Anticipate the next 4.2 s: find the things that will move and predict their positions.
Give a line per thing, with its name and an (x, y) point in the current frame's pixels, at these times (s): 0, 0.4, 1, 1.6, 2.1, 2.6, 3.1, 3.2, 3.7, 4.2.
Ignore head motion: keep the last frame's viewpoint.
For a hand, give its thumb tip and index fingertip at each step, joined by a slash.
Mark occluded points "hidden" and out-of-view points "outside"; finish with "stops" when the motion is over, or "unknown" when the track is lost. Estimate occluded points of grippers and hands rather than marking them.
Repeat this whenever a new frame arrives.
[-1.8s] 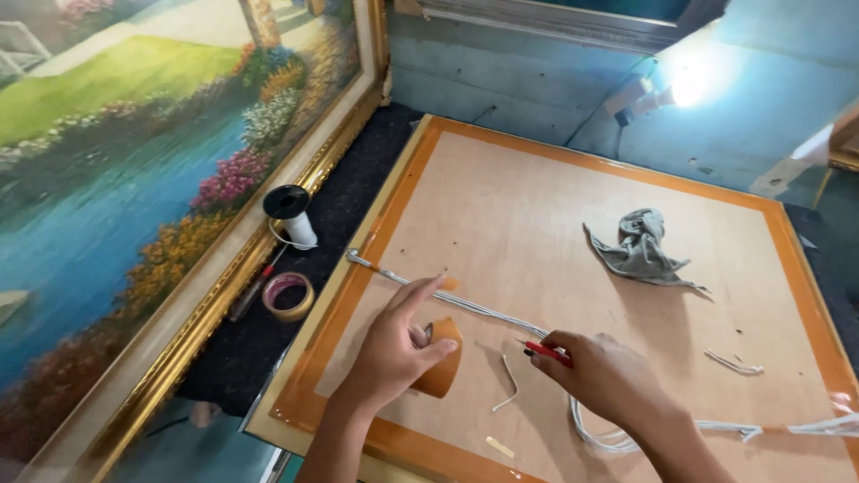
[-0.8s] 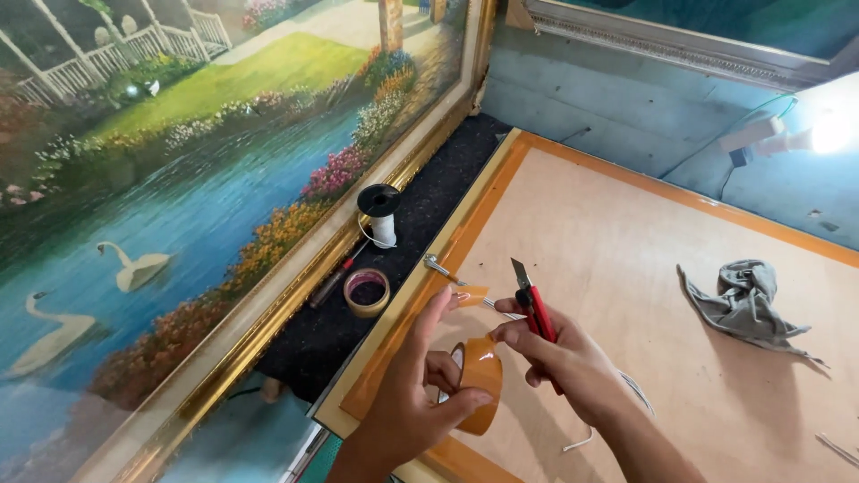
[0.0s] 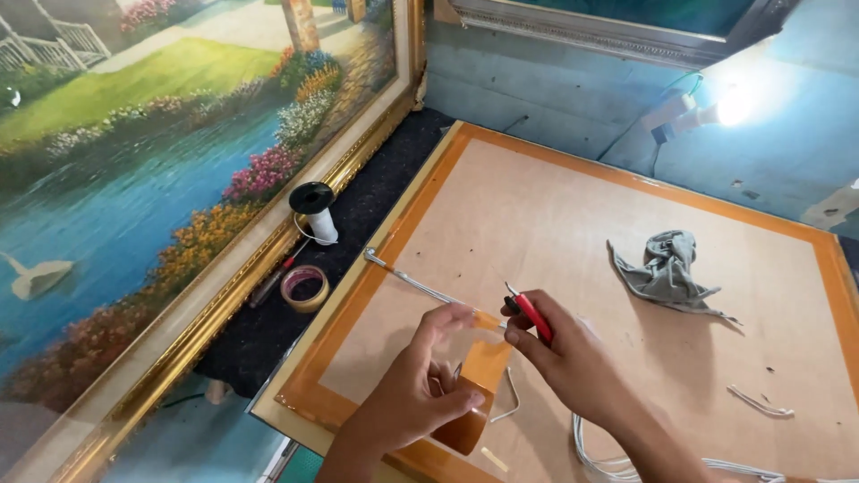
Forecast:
orange-brown packing tape roll: (466, 409) (500, 431) (499, 429) (491, 420) (485, 419) (472, 416) (440, 412) (402, 385) (264, 317) (269, 322)
red utility knife: (529, 313) (562, 338) (591, 341) (546, 385) (529, 380) (563, 335) (511, 329) (510, 325) (446, 320) (409, 316)
small orange tape scrap: (487, 322) hidden hidden hidden hidden hidden hidden hidden hidden (368, 342)
piece of orange tape: hidden (531, 361) (532, 362) (523, 357) (517, 359) (496, 342) (464, 343) (460, 339) (402, 335) (365, 345)
left hand: (480, 395)/(474, 318) (528, 418)/(523, 359) (528, 413)/(529, 355) (522, 406)/(520, 344) (513, 409)/(515, 346) (504, 399)/(491, 327) (452, 390)/(431, 309) (401, 364)/(375, 296) (276, 340)/(290, 296) (354, 322)/(353, 342)
right hand: (508, 330)/(507, 320) (548, 352)/(546, 348) (578, 349)/(566, 343) (536, 390)/(544, 399) (522, 387)/(534, 385) (532, 353)/(534, 343) (476, 348)/(490, 328) (473, 345)/(486, 324) (412, 339)/(422, 321) (373, 345)/(385, 321)

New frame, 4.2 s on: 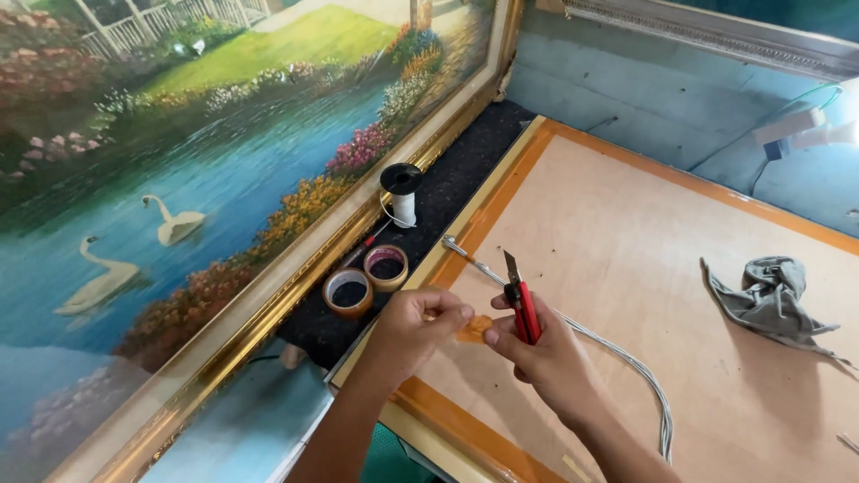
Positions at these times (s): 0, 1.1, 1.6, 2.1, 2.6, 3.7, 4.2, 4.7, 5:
red utility knife: (522, 307) (542, 323) (734, 375) outside outside outside outside outside (780, 482)
white hanging cord: (658, 392) (658, 392) (658, 392) (692, 482) outside outside outside outside outside
small orange tape scrap: (464, 327) hidden (320, 334) stops
piece of orange tape: (476, 330) (497, 345) (682, 369) outside outside outside outside outside outside
left hand: (471, 306)/(468, 326) (321, 321)/(302, 349) (623, 413)/(631, 394) outside outside outside outside outside/(721, 476) outside/(732, 481)
right hand: (485, 331)/(492, 309) (511, 340)/(513, 329) (702, 375)/(702, 357) outside outside outside/(778, 441) outside/(776, 419) outside/(781, 434) outside/(752, 442)

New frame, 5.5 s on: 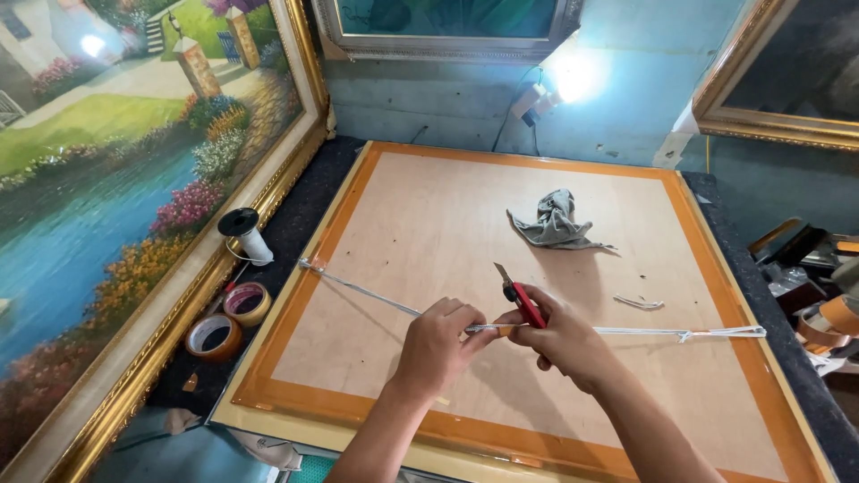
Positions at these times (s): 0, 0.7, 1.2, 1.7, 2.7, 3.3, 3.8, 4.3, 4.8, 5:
red utility knife: (523, 303) (566, 296) (505, 307) (520, 307) (534, 296) (525, 309) (519, 347) (501, 436) (498, 442) (511, 432)
white hanging cord: (499, 329) (502, 320) (484, 320) (491, 319) (499, 318) (499, 316) (494, 358) (474, 439) (472, 446) (482, 435)
piece of orange tape: (503, 329) (499, 314) (489, 324) (496, 324) (502, 318) hidden hidden hidden hidden (484, 436)
left hand: (496, 328)/(484, 324) (488, 321)/(483, 321) (477, 318)/(482, 315) (482, 330)/(483, 315) (492, 326)/(499, 311) (500, 323)/(487, 322) (498, 367)/(480, 371) outside/(469, 434) outside/(469, 445) outside/(471, 434)
right hand: (510, 336)/(509, 292) (528, 307)/(541, 291) (499, 343)/(495, 315) (493, 335)/(506, 310) (513, 311)/(518, 303) (514, 318)/(510, 306) (501, 357)/(503, 356) (505, 460)/(490, 432) (497, 464)/(485, 432) (503, 453)/(490, 424)

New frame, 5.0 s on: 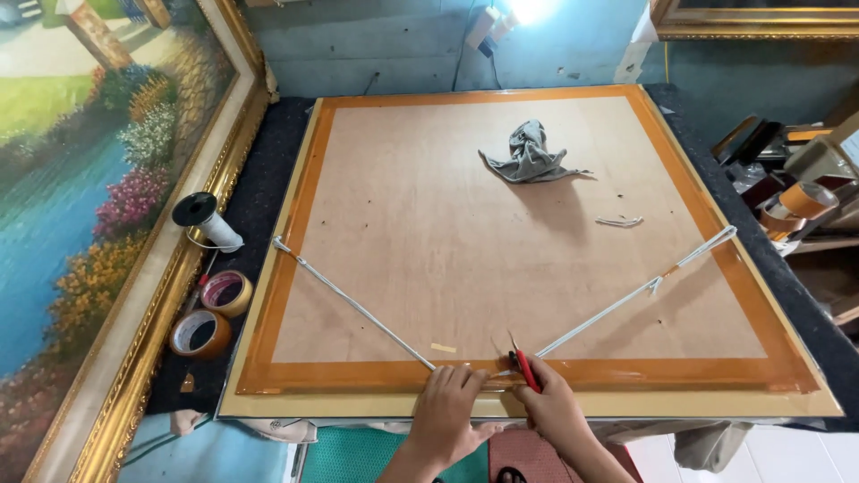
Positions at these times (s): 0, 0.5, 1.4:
red utility knife: (525, 368) (536, 366) (450, 344)
white hanging cord: (499, 376) (514, 358) (514, 358)
left hand: (500, 427)/(486, 377) (511, 397)/(509, 375) (469, 378)/(457, 353)
right hand: (520, 387)/(503, 364) (536, 340)/(510, 343) (484, 342)/(453, 337)

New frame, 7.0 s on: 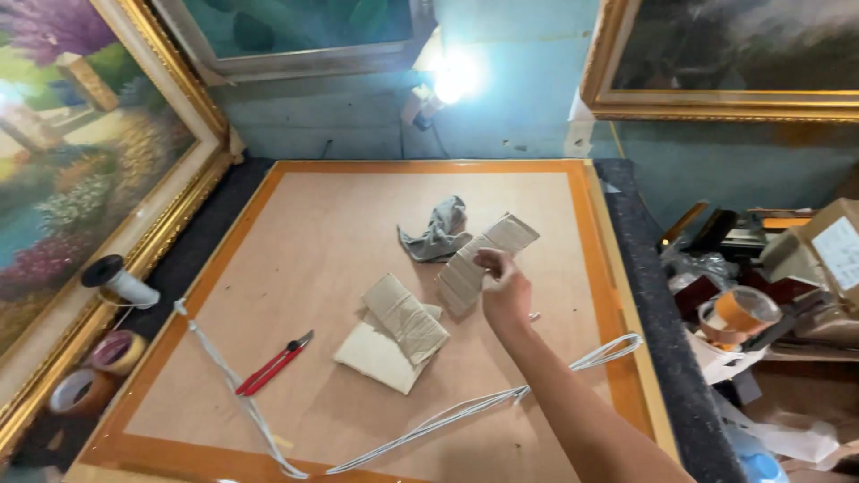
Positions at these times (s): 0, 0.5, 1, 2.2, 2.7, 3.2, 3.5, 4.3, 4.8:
creased cardboard strip: (486, 262) (457, 332) stops
right hand: (487, 275)/(480, 252) (617, 359)/(626, 341) outside outside outside outside outside outside outside

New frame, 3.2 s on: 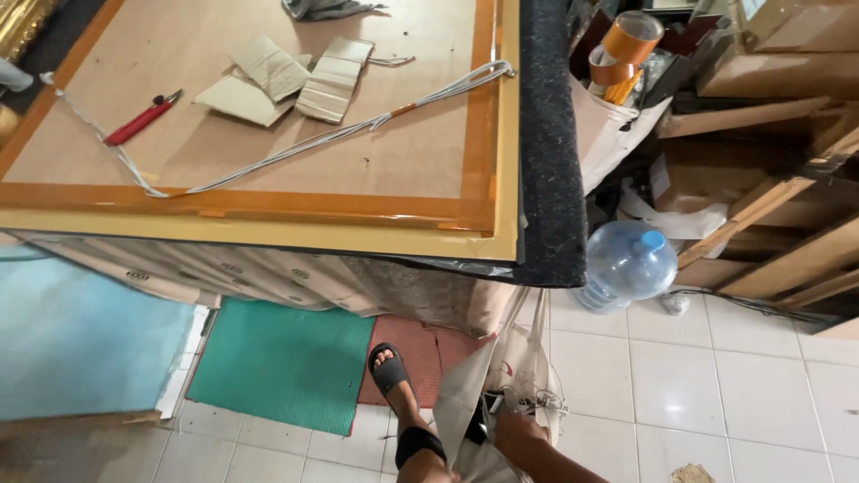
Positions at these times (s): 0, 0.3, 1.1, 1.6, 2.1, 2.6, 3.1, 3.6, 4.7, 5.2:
cream cloth tote bag: (494, 400) (445, 395) (417, 377) (420, 384) (426, 400) (418, 401) (435, 383) (457, 345) (565, 320) (558, 309)
black-handled scissors: hidden hidden (429, 348) (343, 426) (324, 450) (327, 438) (369, 433) (425, 379) (628, 283) (508, 234)
orange-trimmed hand tool: hidden hidden hidden hidden hidden hidden hidden (517, 371) (661, 312) (600, 295)
right hand: (501, 436)/(503, 434) (455, 427)/(463, 413) (490, 340)/(479, 347) (436, 349)/(426, 370) (446, 394)/(440, 374) (420, 372)/(414, 363) (433, 366)/(433, 367) (505, 367)/(515, 382) (659, 277)/(636, 264) (574, 247)/(563, 235)

